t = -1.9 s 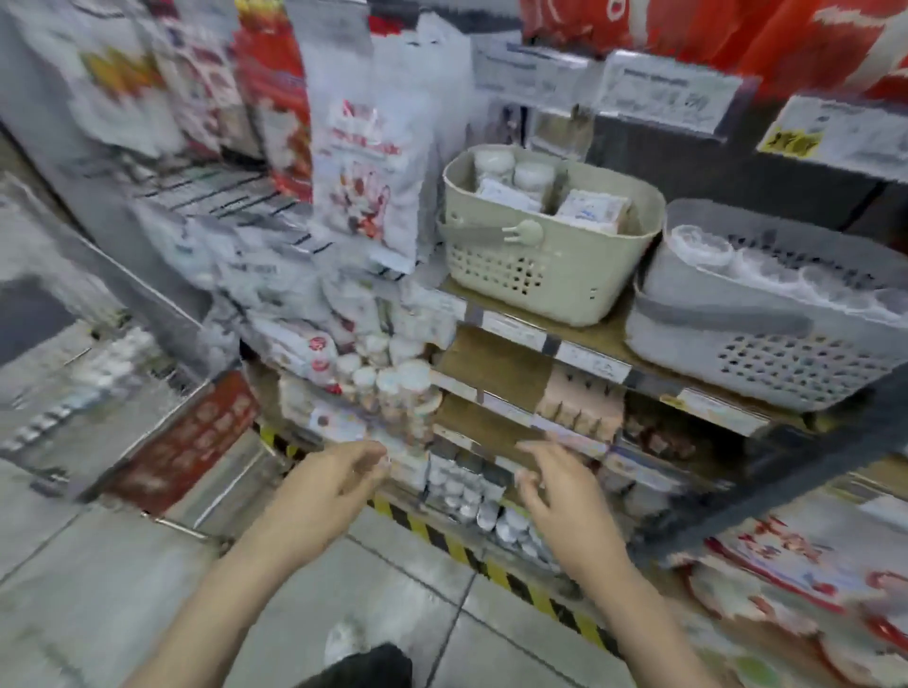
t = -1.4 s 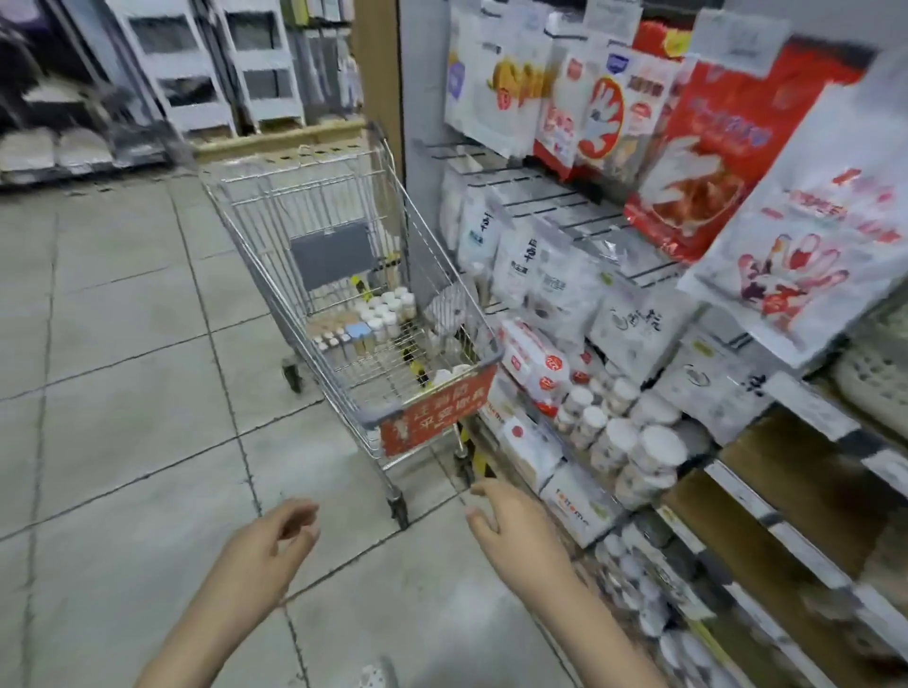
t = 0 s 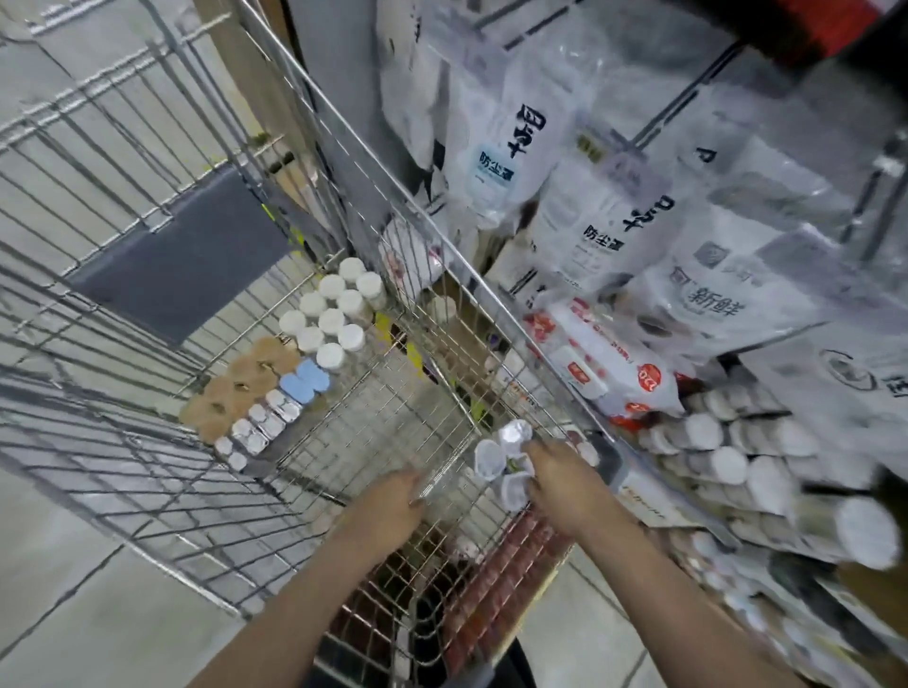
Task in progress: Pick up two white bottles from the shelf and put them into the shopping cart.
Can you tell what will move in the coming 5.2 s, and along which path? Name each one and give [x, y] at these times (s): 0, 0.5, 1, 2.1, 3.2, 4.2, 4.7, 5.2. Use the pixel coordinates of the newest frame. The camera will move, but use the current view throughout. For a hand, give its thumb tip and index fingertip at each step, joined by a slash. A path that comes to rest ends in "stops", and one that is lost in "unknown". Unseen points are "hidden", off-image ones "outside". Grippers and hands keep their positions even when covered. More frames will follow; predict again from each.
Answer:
white plastic bottle: [488, 460] [487, 456] [475, 454] [540, 550] hidden hidden hidden hidden
white plastic bottle: [515, 437] [504, 443] [500, 448] outside hidden hidden hidden hidden
left hand: [435, 498]/[427, 471] [503, 470]/[480, 441] [484, 470]/[472, 444] [525, 433]/[574, 477] unknown
right hand: [527, 476]/[521, 445] [511, 462]/[498, 411] [507, 466]/[497, 417] outside unknown

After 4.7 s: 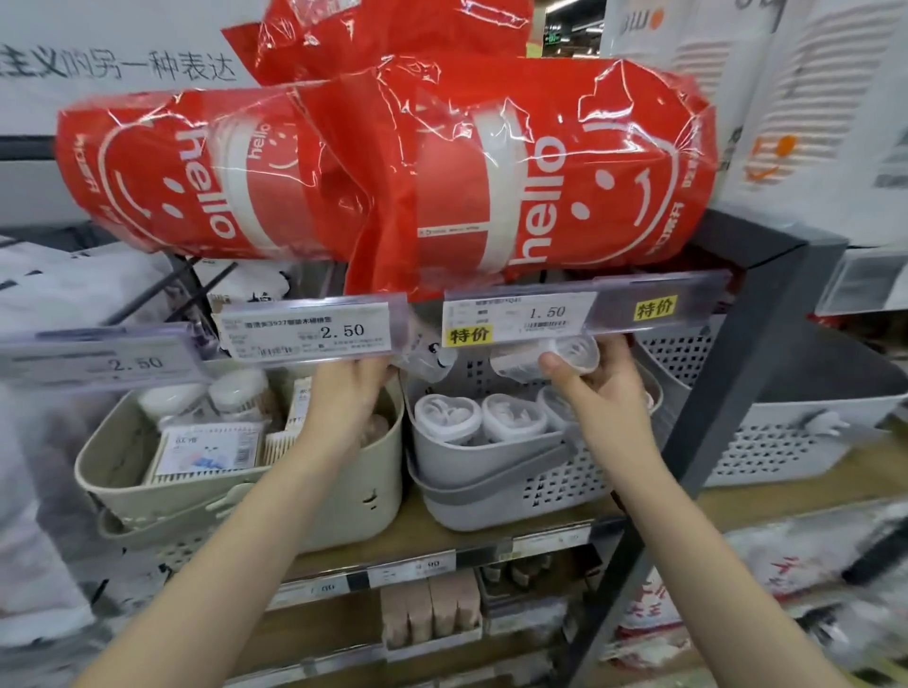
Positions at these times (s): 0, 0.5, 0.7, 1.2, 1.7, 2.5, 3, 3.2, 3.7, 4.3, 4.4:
white plastic bottle: [424, 353] [447, 376] [449, 382] stops
white plastic bottle: [545, 357] [515, 374] [509, 382] stops
left hand: [409, 324]/[406, 317] [455, 385]/[462, 352] [459, 388]/[466, 357] [446, 369]/[463, 351] [409, 416]/[406, 382] unknown
right hand: [538, 358]/[562, 329] [492, 382]/[504, 348] [498, 379]/[502, 358] [501, 373]/[499, 355] [527, 397]/[512, 379] outside outside outside outside outside outside

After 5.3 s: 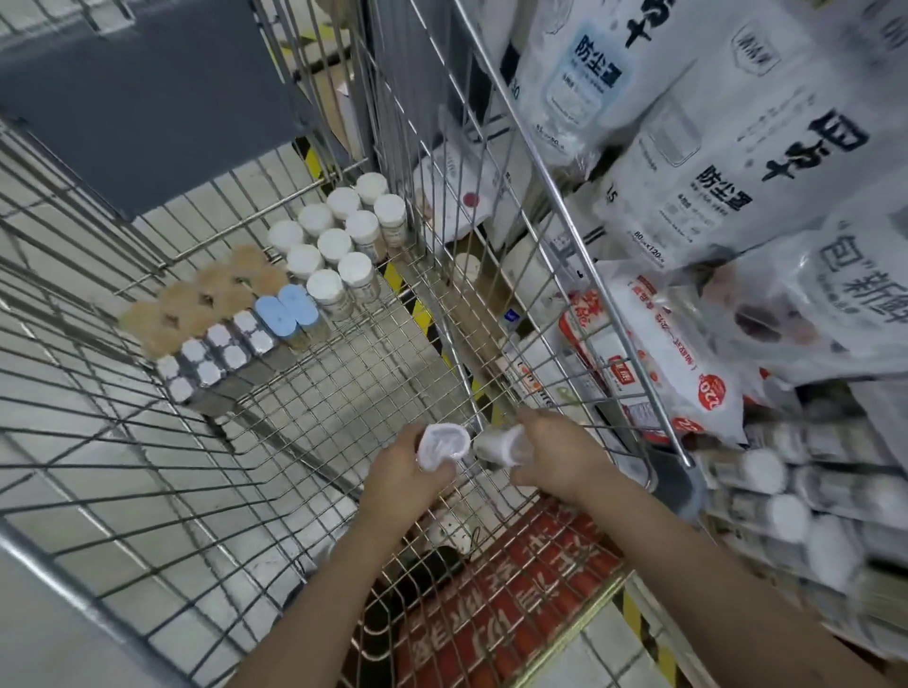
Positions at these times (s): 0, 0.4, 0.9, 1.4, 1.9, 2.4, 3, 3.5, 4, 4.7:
white plastic bottle: [443, 448] [414, 435] outside hidden hidden hidden hidden hidden hidden hidden
white plastic bottle: [502, 447] [533, 456] hidden hidden hidden hidden hidden hidden hidden hidden
left hand: [454, 464]/[442, 433] [415, 452]/[422, 405] [334, 645]/[338, 632] unknown
right hand: [510, 474]/[513, 420] [530, 492]/[544, 436] unknown

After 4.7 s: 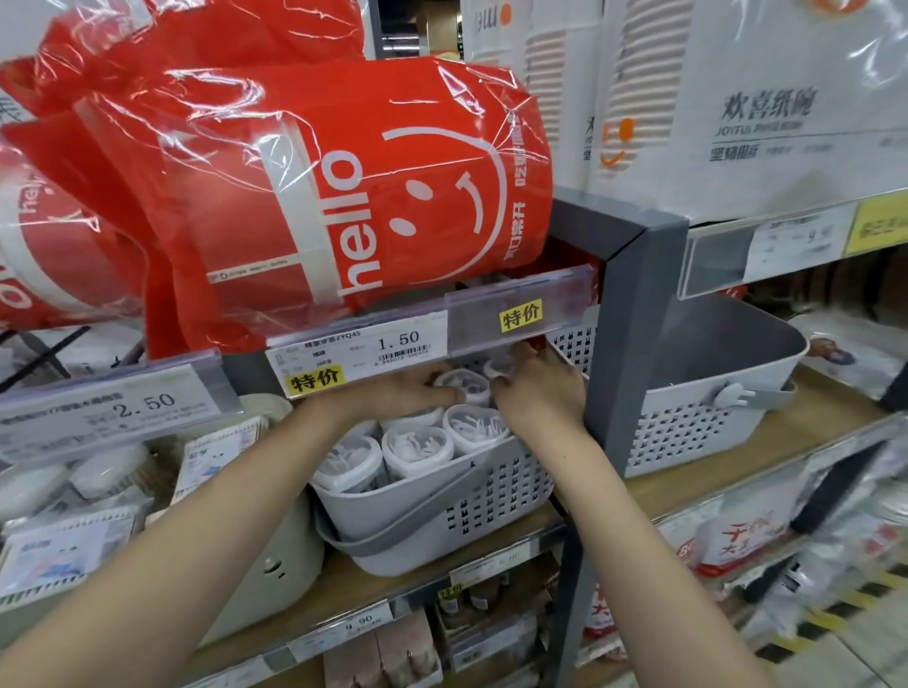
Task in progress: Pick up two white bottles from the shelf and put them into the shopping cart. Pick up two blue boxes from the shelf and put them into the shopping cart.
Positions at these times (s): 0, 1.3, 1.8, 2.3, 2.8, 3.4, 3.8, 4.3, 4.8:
white plastic bottle: [461, 387] [459, 406] hidden hidden hidden hidden hidden hidden hidden
white plastic bottle: [502, 369] [490, 389] hidden hidden hidden hidden hidden hidden hidden
left hand: [459, 393]/[460, 389] [204, 591]/[209, 522] unknown
right hand: [499, 370]/[513, 346] [315, 523]/[297, 490] outside unknown

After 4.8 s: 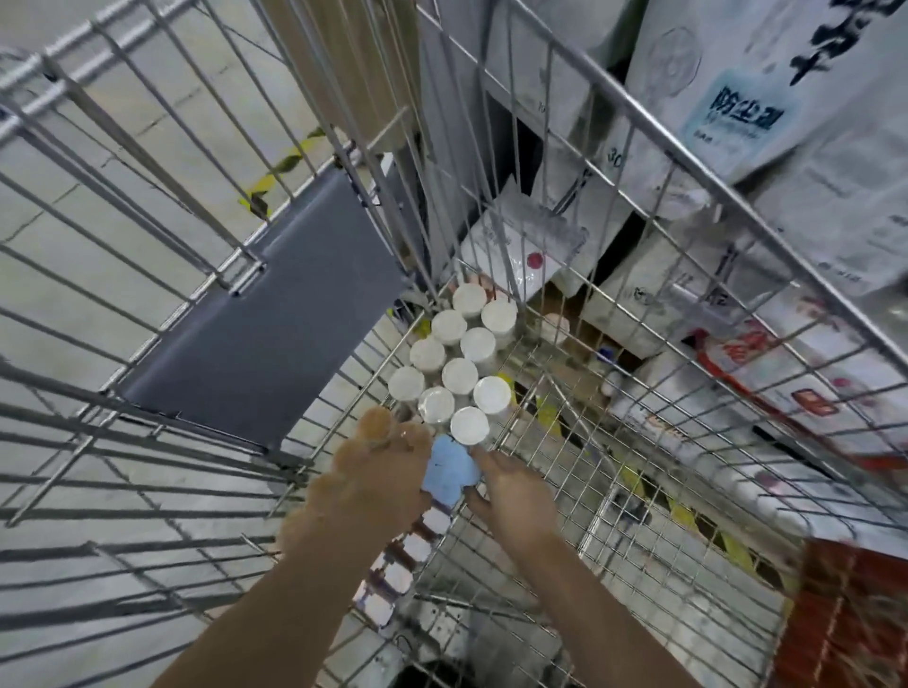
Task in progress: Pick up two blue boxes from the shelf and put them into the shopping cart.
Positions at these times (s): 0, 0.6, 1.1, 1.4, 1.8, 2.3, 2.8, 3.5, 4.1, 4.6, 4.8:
toothpick box with blue lid: [441, 484] [453, 488] [463, 487] [469, 486] [509, 486] hidden hidden hidden hidden hidden hidden
toothpick box with blue lid: [457, 461] [504, 484] [519, 493] [568, 512] [679, 569] hidden hidden hidden hidden hidden hidden
left hand: [474, 498]/[470, 449] [471, 504]/[435, 435] [456, 503]/[423, 451] [440, 494]/[433, 467] [508, 507]/[499, 459] unknown
right hand: [465, 518]/[472, 475] [499, 491]/[510, 464] [519, 496]/[526, 467] [567, 516]/[575, 483] [671, 580]/[684, 534] unknown

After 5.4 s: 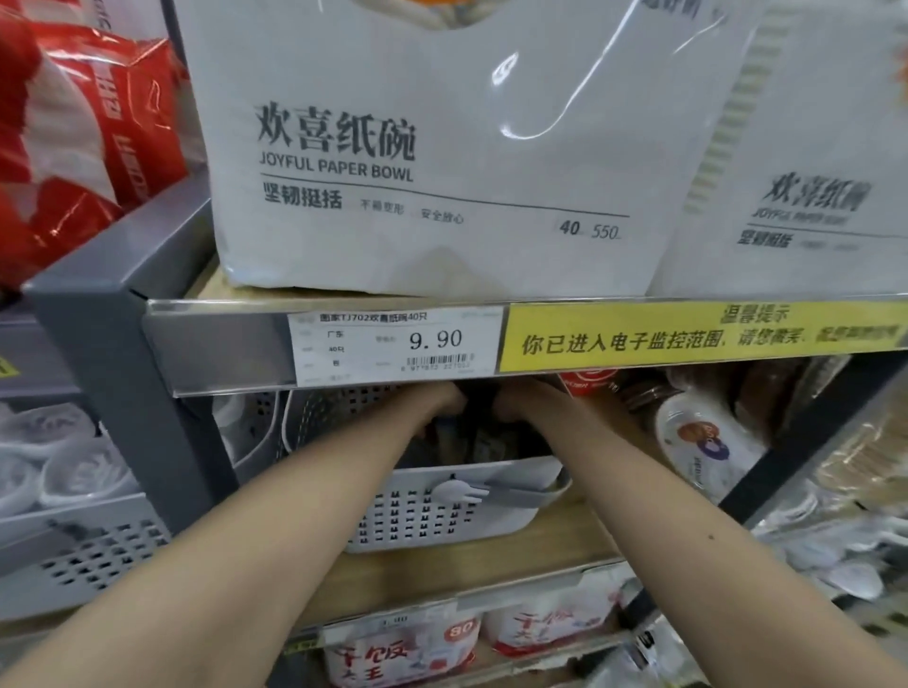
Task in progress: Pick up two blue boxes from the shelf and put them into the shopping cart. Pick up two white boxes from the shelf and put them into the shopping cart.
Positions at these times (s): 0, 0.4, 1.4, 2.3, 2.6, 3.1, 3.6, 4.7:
left hand: [453, 406]/[440, 404] [441, 424]/[436, 424] [465, 393]/[454, 392] unknown
right hand: [499, 406]/[501, 393] [501, 419]/[505, 414] [489, 383]/[478, 372] outside unknown

